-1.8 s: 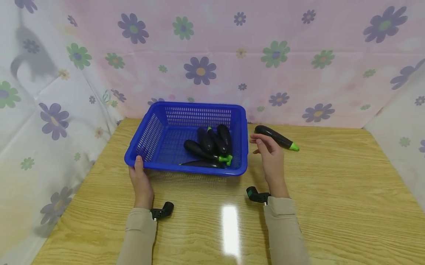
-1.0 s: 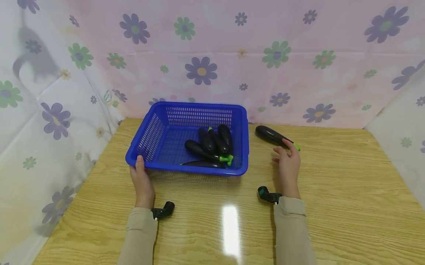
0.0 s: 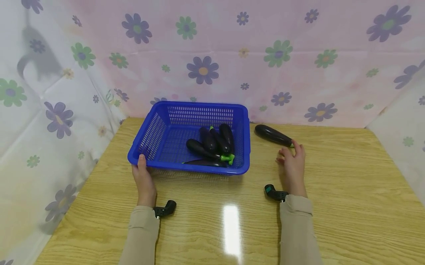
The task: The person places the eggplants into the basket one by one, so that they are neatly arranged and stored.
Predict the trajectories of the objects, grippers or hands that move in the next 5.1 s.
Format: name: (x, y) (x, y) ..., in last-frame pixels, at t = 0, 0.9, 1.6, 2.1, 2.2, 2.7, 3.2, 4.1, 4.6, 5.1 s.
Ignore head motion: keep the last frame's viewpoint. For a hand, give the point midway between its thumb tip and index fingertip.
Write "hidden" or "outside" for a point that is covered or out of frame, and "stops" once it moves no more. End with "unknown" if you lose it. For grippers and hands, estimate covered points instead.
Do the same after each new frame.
dark purple eggplant with green stem: (275, 136) (270, 137) (266, 141) (266, 141) (265, 141) (264, 139) (262, 140) (259, 140) stops
right hand: (293, 144) (290, 147) (287, 148) (285, 148) (285, 148) (283, 148) (282, 147) (281, 146) stops

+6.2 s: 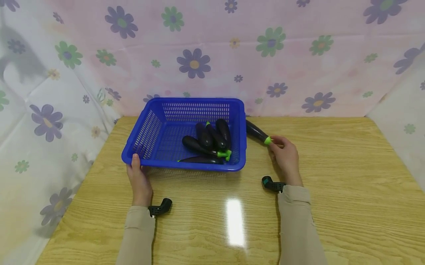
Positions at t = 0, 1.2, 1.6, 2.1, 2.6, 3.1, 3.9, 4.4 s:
right hand: (275, 140) (273, 139) (273, 140) (274, 139) (273, 138) (272, 138) (270, 140) (282, 130)

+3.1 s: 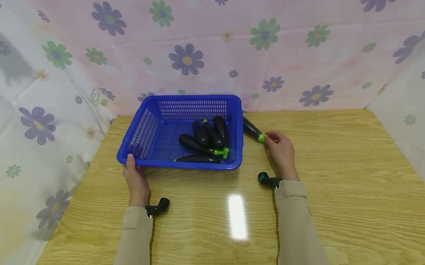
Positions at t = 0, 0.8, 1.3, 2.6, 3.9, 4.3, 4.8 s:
dark purple eggplant with green stem: (250, 128) (251, 128) (254, 125) (270, 125) (258, 132) stops
right hand: (270, 135) (269, 137) (280, 127) (309, 120) (288, 121) (283, 123) (285, 125)

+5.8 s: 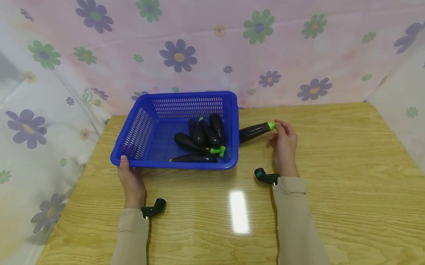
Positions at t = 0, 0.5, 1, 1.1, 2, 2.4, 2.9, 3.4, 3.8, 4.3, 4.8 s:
dark purple eggplant with green stem: (253, 132) (253, 131) (253, 132) (253, 132) (253, 132) (250, 139) (248, 141) (247, 143) (247, 144) stops
right hand: (281, 121) (281, 121) (281, 120) (281, 120) (280, 120) (273, 122) (269, 122) (268, 122) (266, 123) stops

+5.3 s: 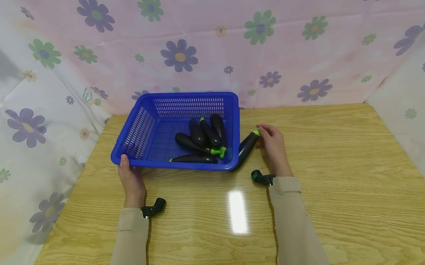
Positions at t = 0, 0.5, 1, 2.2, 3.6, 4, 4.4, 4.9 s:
dark purple eggplant with green stem: (246, 148) (244, 150) (244, 150) (244, 150) (256, 142) (254, 135) (244, 128) (244, 128)
right hand: (263, 127) (260, 127) (259, 127) (259, 126) (277, 118) (279, 117) (276, 117) (275, 117)

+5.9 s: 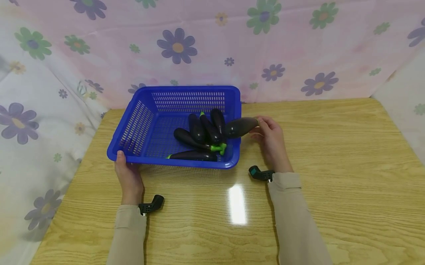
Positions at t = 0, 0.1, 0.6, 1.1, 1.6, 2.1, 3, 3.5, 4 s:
dark purple eggplant with green stem: (240, 127) (241, 129) (244, 132) (245, 133) (238, 162) (233, 169) (231, 171) (229, 176) (228, 176)
right hand: (261, 118) (260, 119) (257, 120) (256, 121) (253, 122) (251, 124) (245, 138) (243, 146) (246, 151)

